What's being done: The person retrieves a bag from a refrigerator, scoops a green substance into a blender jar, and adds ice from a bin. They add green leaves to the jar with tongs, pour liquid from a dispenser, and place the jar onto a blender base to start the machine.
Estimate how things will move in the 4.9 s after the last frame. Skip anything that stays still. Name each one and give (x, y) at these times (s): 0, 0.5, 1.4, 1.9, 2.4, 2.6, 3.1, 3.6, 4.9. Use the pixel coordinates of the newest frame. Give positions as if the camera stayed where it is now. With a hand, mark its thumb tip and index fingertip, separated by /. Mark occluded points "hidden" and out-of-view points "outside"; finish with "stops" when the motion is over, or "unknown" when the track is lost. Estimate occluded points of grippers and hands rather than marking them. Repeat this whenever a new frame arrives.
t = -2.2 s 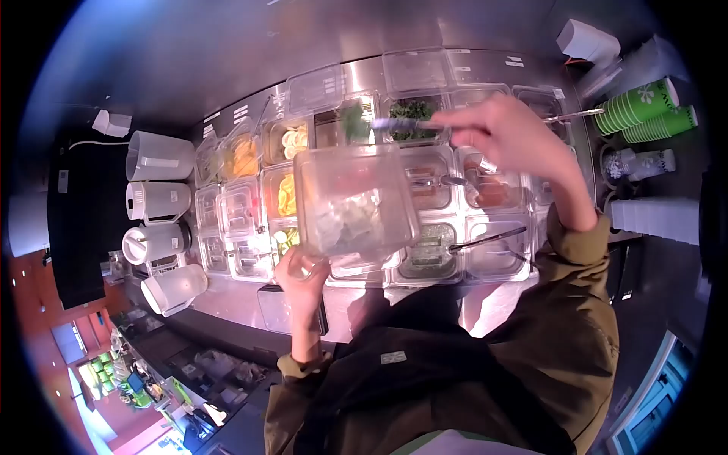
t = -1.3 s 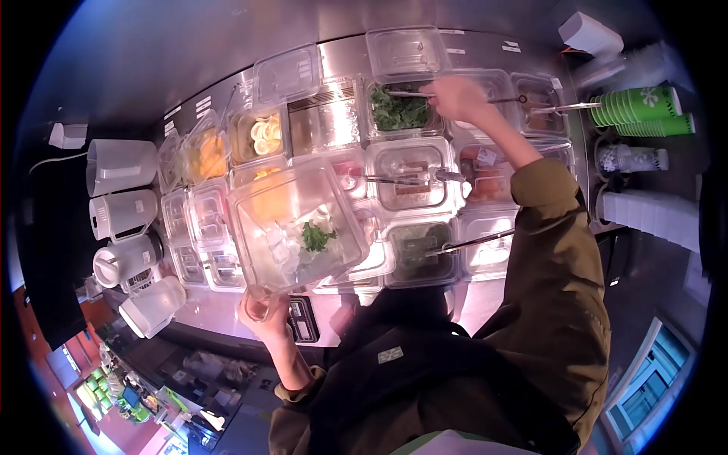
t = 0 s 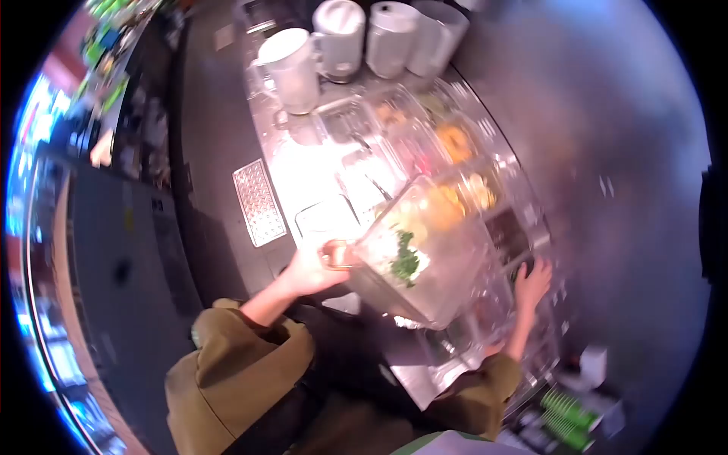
clear blender jar: (421, 253) (249, 163) (169, 60) (194, 12) outside outside outside outside outside
bunch of green leaves: (404, 259) (164, 105) (159, 10) outside outside outside outside outside outside
left hand: (349, 272)/(337, 264) (151, 138)/(144, 140) (149, 25)/(147, 25) outside outside outside outside outside outside
right hand: (525, 266)/(542, 255) (207, 108)/(207, 103) outside outside outside outside outside outside outside

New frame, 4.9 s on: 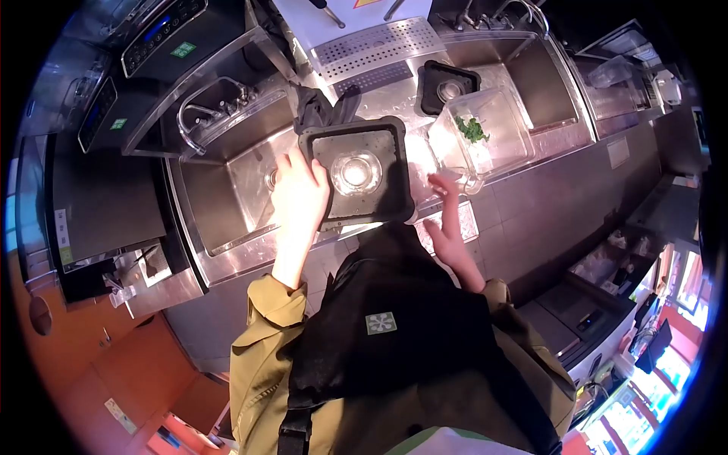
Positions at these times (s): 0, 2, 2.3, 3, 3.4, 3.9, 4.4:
clear blender jar: (480, 136) (480, 136) (480, 136) (480, 136) (480, 136) (481, 164) (465, 159)
clear blender jar: (364, 193) hidden (107, 35) hidden hidden hidden hidden
black square blender lid: (448, 89) (448, 89) (448, 89) (448, 89) (448, 89) (448, 89) (386, 116)
bunch of green leaves: (471, 130) (471, 130) (471, 130) (471, 130) (471, 130) (459, 154) (462, 154)

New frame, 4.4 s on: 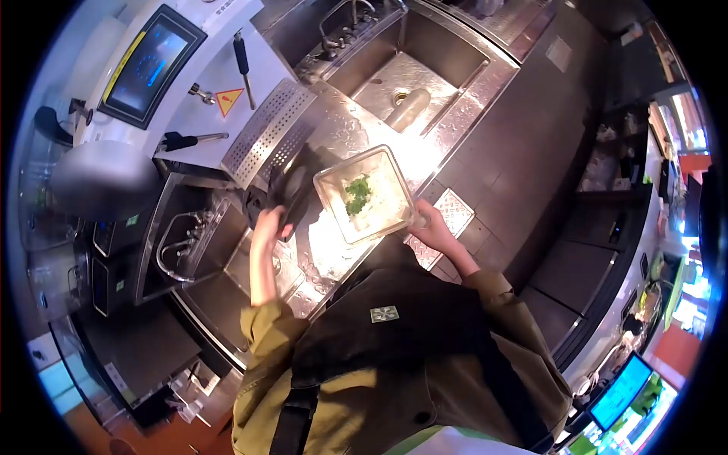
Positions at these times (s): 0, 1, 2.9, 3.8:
clear blender jar: (364, 196) (54, 206) stops
black square blender lid: (296, 191) (358, 199) hidden hidden
clear blender sound cover: (78, 104) (78, 104) (39, 168) (50, 196)
bunch of green leaves: (358, 195) hidden (37, 259) hidden
left hand: (283, 203)/(289, 210) (344, 162)/(338, 150) unknown
right hand: (409, 227)/(412, 215) (373, 184)/(373, 145) (81, 201)/(69, 191) (410, 177)/(408, 166)

